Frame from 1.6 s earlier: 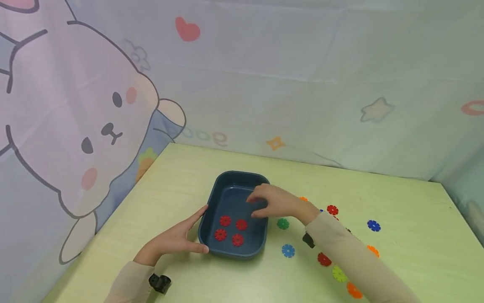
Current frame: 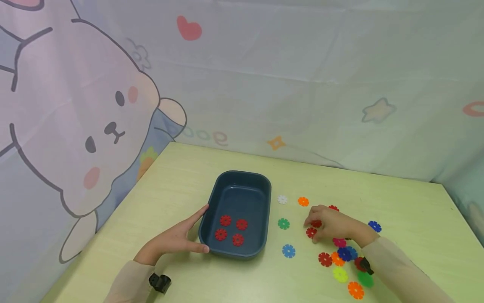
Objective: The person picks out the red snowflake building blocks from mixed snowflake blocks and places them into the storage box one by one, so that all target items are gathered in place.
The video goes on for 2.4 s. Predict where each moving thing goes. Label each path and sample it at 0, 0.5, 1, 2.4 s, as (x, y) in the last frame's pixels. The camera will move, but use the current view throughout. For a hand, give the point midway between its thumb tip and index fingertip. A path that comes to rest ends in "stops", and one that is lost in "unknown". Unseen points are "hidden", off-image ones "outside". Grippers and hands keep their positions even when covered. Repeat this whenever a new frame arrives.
red snowflake block: (312, 232) (312, 232) (312, 232) (306, 221)
right hand: (302, 229) (303, 230) (304, 230) (298, 220)

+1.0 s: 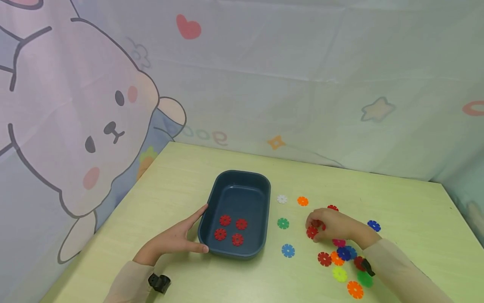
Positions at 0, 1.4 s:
red snowflake block: (312, 231) (306, 220)
right hand: (304, 229) (298, 219)

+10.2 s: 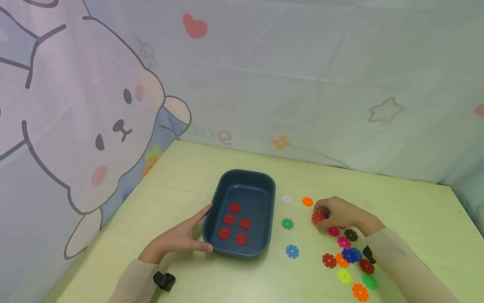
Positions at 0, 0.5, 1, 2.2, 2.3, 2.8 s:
red snowflake block: (318, 218) (304, 203) (283, 195) (246, 204) (246, 204) (247, 209)
right hand: (310, 217) (297, 203) (278, 196) (244, 203) (244, 203) (246, 207)

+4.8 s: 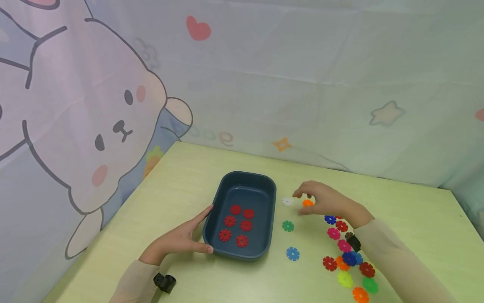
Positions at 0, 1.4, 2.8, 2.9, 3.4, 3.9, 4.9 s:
right hand: (291, 203) (327, 208) (329, 211) stops

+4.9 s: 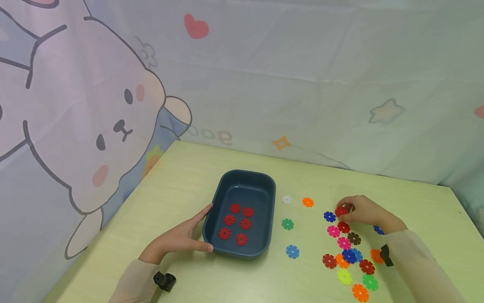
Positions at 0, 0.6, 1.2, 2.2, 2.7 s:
red snowflake block: (341, 210) (321, 198) (293, 194) (256, 188) (244, 190)
right hand: (329, 211) (313, 198) (286, 195) (250, 187) (241, 188)

